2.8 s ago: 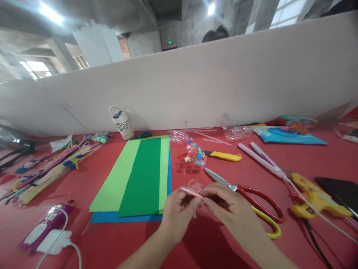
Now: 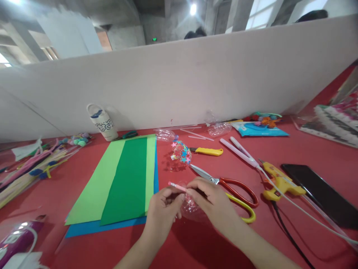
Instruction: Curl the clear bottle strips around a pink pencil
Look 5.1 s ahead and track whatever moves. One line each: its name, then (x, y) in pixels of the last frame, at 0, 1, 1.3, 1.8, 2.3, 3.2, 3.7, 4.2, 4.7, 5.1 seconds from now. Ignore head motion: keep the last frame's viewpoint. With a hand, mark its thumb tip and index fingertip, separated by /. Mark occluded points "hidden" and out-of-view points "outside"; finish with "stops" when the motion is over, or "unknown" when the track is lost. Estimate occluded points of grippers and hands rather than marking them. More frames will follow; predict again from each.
pink pencil: (188, 193) (185, 193) (185, 194) (188, 194) (188, 194) (189, 195) (191, 199) (191, 201) (189, 197) (189, 196)
left hand: (185, 195)/(186, 197) (185, 195)/(183, 200) (185, 195)/(183, 200) (185, 197)/(185, 199) (182, 196)/(185, 202) (182, 195)/(184, 201) (182, 195)/(182, 195) (182, 196)/(178, 204) (181, 196)/(180, 199) (181, 196)/(181, 198)

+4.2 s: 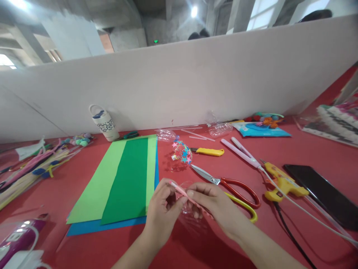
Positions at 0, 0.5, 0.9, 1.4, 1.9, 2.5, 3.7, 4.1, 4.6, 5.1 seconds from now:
pink pencil: (192, 200) (189, 197) (189, 196) stops
left hand: (182, 195)/(179, 204) (181, 195)/(181, 199) (181, 196)/(181, 198) (180, 195)/(181, 199) (182, 194)/(184, 198) (185, 196)/(186, 203) (185, 197)/(186, 201) (182, 196)/(185, 201) (183, 195)/(185, 201) (182, 194)/(182, 201)
right hand: (186, 191)/(188, 203) (186, 193)/(188, 202) (186, 191)/(190, 204) (186, 192)/(190, 205) (188, 190)/(187, 196) (188, 189)/(189, 195) (187, 192)/(188, 195) (189, 193)/(187, 197) stops

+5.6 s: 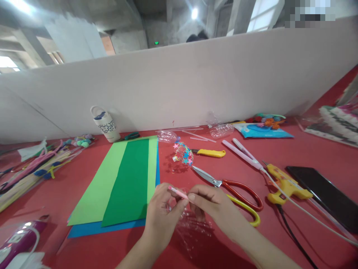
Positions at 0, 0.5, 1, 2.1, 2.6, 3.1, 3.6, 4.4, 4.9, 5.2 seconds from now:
pink pencil: (189, 198) (190, 198) (190, 197) (197, 189) (197, 189) (197, 191) (198, 189) (221, 179) (215, 193) (217, 189)
clear bottle top cut into strips: (189, 216) (190, 216) (189, 215) (188, 198) (184, 191) (184, 191) (182, 189) (181, 182) stops
left hand: (182, 197)/(183, 201) (183, 197)/(185, 198) (184, 196)/(182, 200) (183, 197)/(180, 195) (183, 197)/(180, 194) (184, 197)/(180, 194) (183, 196)/(179, 193) (178, 192)/(174, 195) stops
right hand: (188, 195)/(193, 207) (189, 199)/(192, 201) (188, 194)/(190, 201) (195, 186)/(195, 195) (193, 187)/(199, 197) (192, 187)/(198, 200) (194, 188)/(197, 192) (208, 176)/(204, 176) (198, 186)/(193, 181) (196, 184)/(197, 190)

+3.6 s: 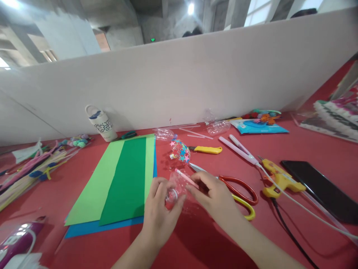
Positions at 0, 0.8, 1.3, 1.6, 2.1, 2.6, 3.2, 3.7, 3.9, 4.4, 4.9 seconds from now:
pink pencil: (195, 185) (217, 175) (211, 189) (213, 185) (212, 184) (212, 182) (214, 181) (206, 194) (208, 192) (214, 181) (216, 176)
clear bottle top cut into strips: (178, 186) (178, 179) stops
left hand: (179, 193)/(176, 190) (175, 189)/(170, 192) (175, 189)/(170, 194) (176, 190)/(171, 193) (175, 191)/(171, 193) (173, 189)/(169, 191) (176, 188)/(170, 190) (175, 190)/(170, 188) (175, 190)/(170, 189) (176, 191)/(170, 188) (173, 188)/(168, 187)
right hand: (190, 185)/(193, 188) (204, 173)/(200, 173) (194, 182)/(189, 178) (192, 181)/(193, 186) (198, 180)/(194, 186) (199, 183)/(191, 181) (202, 179)/(198, 178) (199, 186)/(195, 189) (201, 187)/(193, 185) (203, 179)/(197, 180) (203, 174)/(202, 176)

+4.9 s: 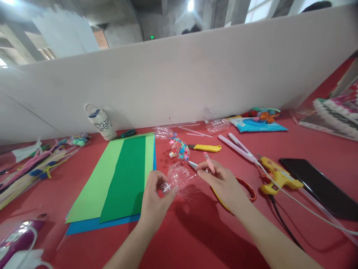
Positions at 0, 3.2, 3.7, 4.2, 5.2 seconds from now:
pink pencil: (214, 173) (187, 204) stops
clear bottle top cut into strips: (178, 178) (169, 176) stops
black smartphone: (320, 188) (349, 162) (335, 164) (329, 180) (327, 175)
right hand: (201, 172)/(200, 174) (351, 175)/(316, 156) (328, 198)/(308, 156) (339, 200)/(298, 162) (313, 218)/(301, 162)

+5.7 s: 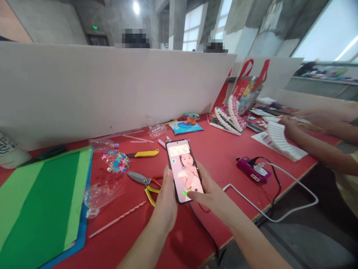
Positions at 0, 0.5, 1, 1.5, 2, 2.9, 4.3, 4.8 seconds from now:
clear bottle top cut into strips: (100, 197) (100, 197) (100, 197) (100, 197) (100, 197) (100, 197) (112, 207) (104, 181)
black smartphone: (185, 171) (185, 172) (175, 176) (171, 176) (170, 180) (173, 184) (213, 168) hidden
left hand: (171, 165)/(178, 157) (170, 171)/(175, 161) (155, 171)/(172, 163) (151, 173)/(166, 163) (151, 174)/(167, 167) (160, 183)/(164, 172) (88, 233)/(94, 219) (98, 197)/(93, 199)

